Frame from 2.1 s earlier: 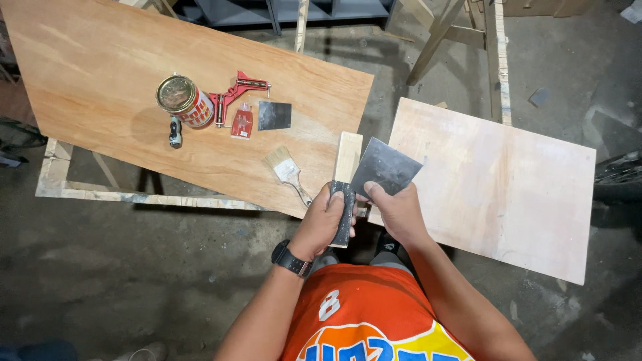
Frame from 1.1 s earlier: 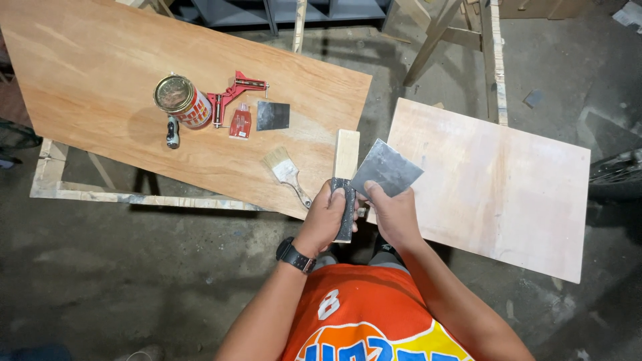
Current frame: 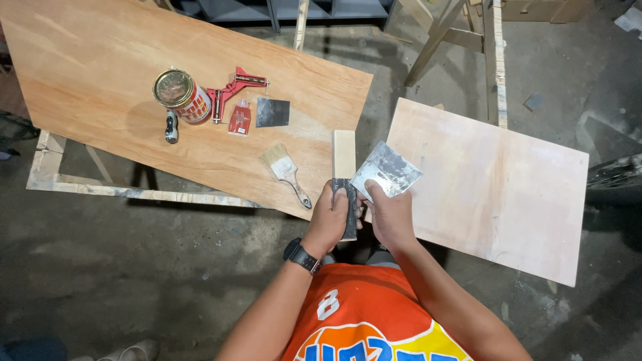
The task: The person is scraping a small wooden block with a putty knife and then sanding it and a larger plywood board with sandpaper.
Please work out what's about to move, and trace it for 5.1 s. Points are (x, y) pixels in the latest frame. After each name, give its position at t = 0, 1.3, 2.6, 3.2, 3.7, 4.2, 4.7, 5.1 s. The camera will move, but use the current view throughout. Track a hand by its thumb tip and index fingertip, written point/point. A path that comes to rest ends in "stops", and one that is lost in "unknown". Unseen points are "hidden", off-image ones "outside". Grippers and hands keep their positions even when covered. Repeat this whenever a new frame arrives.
wooden block wrapped in dark sandpaper: (344, 185) (347, 183) (342, 190) (293, 197) (304, 188) (432, 183) (459, 192) (379, 178)
flat metal putty knife blade: (385, 174) (378, 171) (374, 174) (333, 169) (317, 158) stops
left hand: (338, 191)/(350, 191) (343, 189)/(353, 190) (342, 198)/(350, 196) (293, 197)/(301, 198) (309, 190)/(307, 187) (407, 202)/(398, 189) (401, 210)/(391, 185) (372, 201)/(366, 196)
right hand: (363, 178)/(361, 190) (356, 180)/(357, 196) (351, 180)/(355, 176) (328, 182)/(343, 172) (324, 188)/(324, 179) (424, 209)/(441, 197) (453, 215)/(464, 208) (389, 207)/(394, 188)

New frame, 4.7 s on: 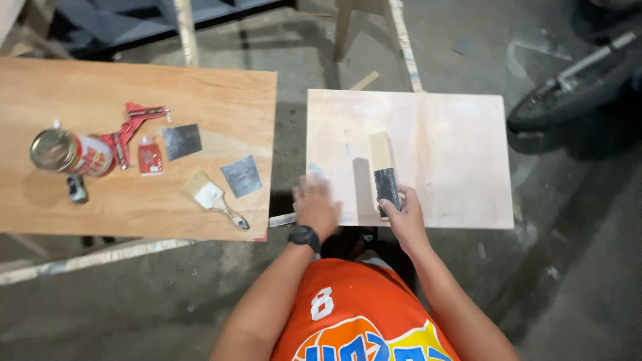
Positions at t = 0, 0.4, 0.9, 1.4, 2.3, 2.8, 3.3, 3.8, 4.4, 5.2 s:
wooden block wrapped in dark sandpaper: (384, 174) (305, 182) (179, 252) (220, 238) (250, 194) (294, 202) (310, 199) (266, 208) (313, 188) (313, 193)
paintbrush: (212, 198) (212, 198) (212, 198) (230, 182) (361, 198) (381, 174) (478, 177) (288, 168) (528, 140) (423, 104)
left hand: (340, 205)/(325, 182) (302, 209)/(300, 201) (198, 254)/(199, 248) (237, 246)/(241, 239) (263, 209)/(268, 203) (302, 220)/(305, 213) (315, 217)/(318, 213) (280, 222)/(281, 214) (322, 204)/(322, 200) (324, 207)/(324, 204)
right hand: (382, 200)/(394, 188) (320, 209)/(324, 187) (246, 234)/(241, 213) (260, 181)/(263, 173) (367, 211)/(363, 197) (397, 177)/(398, 175) (476, 180)/(481, 176) (297, 173)/(294, 167) (521, 149)/(525, 141) (431, 112)/(434, 106)

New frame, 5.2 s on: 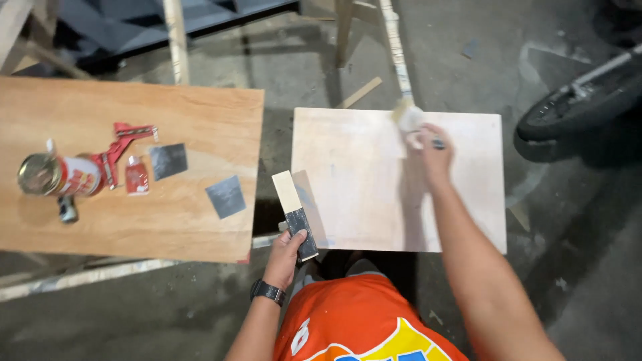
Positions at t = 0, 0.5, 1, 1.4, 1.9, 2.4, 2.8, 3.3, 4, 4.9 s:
wooden block wrapped in dark sandpaper: (295, 215) (296, 206) (200, 275) (179, 279) (234, 204) (341, 208) (387, 222) (444, 258) (413, 273) (387, 229)
paintbrush: (413, 122) (470, 121) (197, 168) (172, 210) (177, 208) stops
left hand: (305, 230)/(307, 226) (307, 221)/(308, 216) (218, 283)/(223, 276) (197, 289)/(204, 282) (245, 224)/(253, 216) (331, 252)/(324, 242) (374, 259)/(370, 248) (418, 251)/(427, 241) (390, 242)/(402, 232) (327, 209)/(334, 186)
right hand: (421, 131)/(425, 124) (464, 131)/(469, 125) (213, 163)/(215, 158) (196, 206)/(200, 200) (263, 212)/(262, 204) (343, 226)/(349, 210) (381, 240)/(391, 227) (446, 269)/(453, 237) (392, 258)/(391, 242) (375, 222)/(384, 203)

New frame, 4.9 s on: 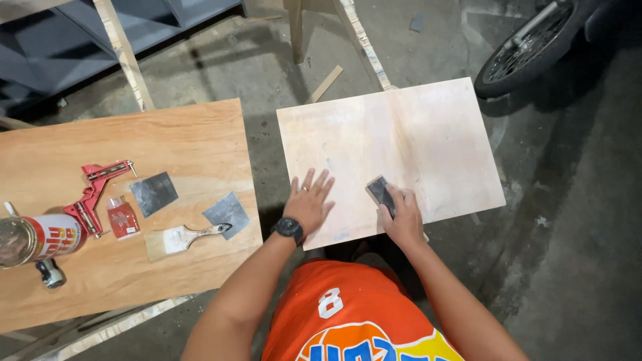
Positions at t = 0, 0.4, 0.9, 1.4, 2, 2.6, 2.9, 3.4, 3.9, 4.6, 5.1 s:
wooden block wrapped in dark sandpaper: (395, 209) (395, 209) (401, 211) (427, 244) (419, 236) (419, 235) (444, 210) (469, 102) (398, 112) (428, 150) (442, 215)
pale whitish plywood board: (389, 160) (389, 160) (389, 160) (385, 162) (388, 159) (382, 164) (392, 150) (405, 146) (384, 176) (379, 169) (401, 160)
left hand: (333, 204)/(334, 180) (300, 171)/(278, 154) (339, 186)/(331, 162) (350, 115)/(329, 102) (345, 124)/(330, 105) (338, 104)/(321, 111) (332, 105)/(311, 110) (360, 211)/(351, 188) (393, 252)/(390, 263) (399, 256)/(392, 273) (413, 202)/(389, 144)
right hand: (382, 205)/(386, 185) (382, 207)/(387, 185) (388, 206)/(400, 185) (429, 226)/(434, 225) (417, 220)/(422, 218) (417, 217)/(424, 217) (440, 190)/(454, 189) (453, 111)/(462, 87) (397, 126)/(388, 105) (414, 149)/(426, 125) (429, 211)/(447, 194)

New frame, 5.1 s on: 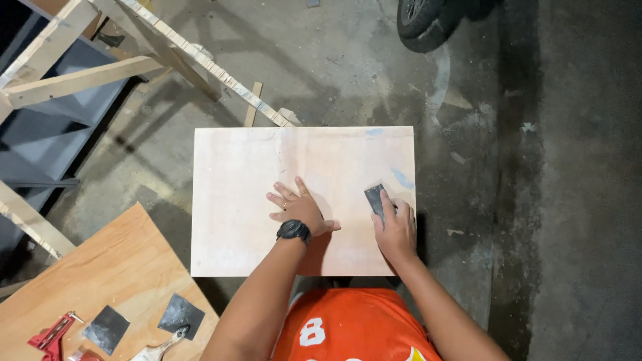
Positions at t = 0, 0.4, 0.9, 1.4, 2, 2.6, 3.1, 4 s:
wooden block wrapped in dark sandpaper: (387, 215) (393, 210) (397, 200) (400, 106) (388, 144) (372, 193) (379, 185) (379, 180)
left hand: (342, 229)/(296, 180) (340, 224)/(295, 178) (325, 230)/(318, 201) (344, 235)/(348, 226) (337, 254)/(301, 213) (332, 236)/(298, 187) stops
right hand: (374, 216)/(383, 191) (381, 207)/(385, 187) (385, 199)/(383, 181) (389, 102)/(393, 81) (377, 145)/(372, 129) (358, 195)/(350, 180) (367, 185)/(366, 169) (364, 175)/(363, 159)

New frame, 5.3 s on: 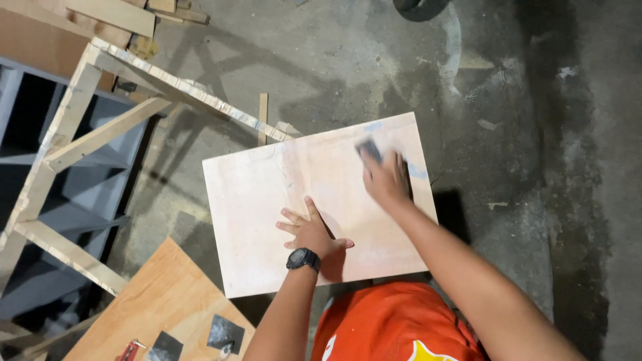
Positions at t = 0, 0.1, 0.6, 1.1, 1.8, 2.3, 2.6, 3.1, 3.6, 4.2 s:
wooden block wrapped in dark sandpaper: (381, 170) (376, 143) (390, 176) (395, 217) (398, 200) (409, 227) (394, 137) (415, 197) (417, 224) (413, 211)
right hand: (367, 166)/(361, 152) (362, 140)/(359, 125) (373, 174)/(368, 158) (381, 218)/(376, 201) (385, 199)/(378, 183) (394, 225)/(390, 208) (379, 135)/(379, 117) (399, 196)/(397, 179) (402, 224)/(401, 206) (396, 206)/(394, 186)

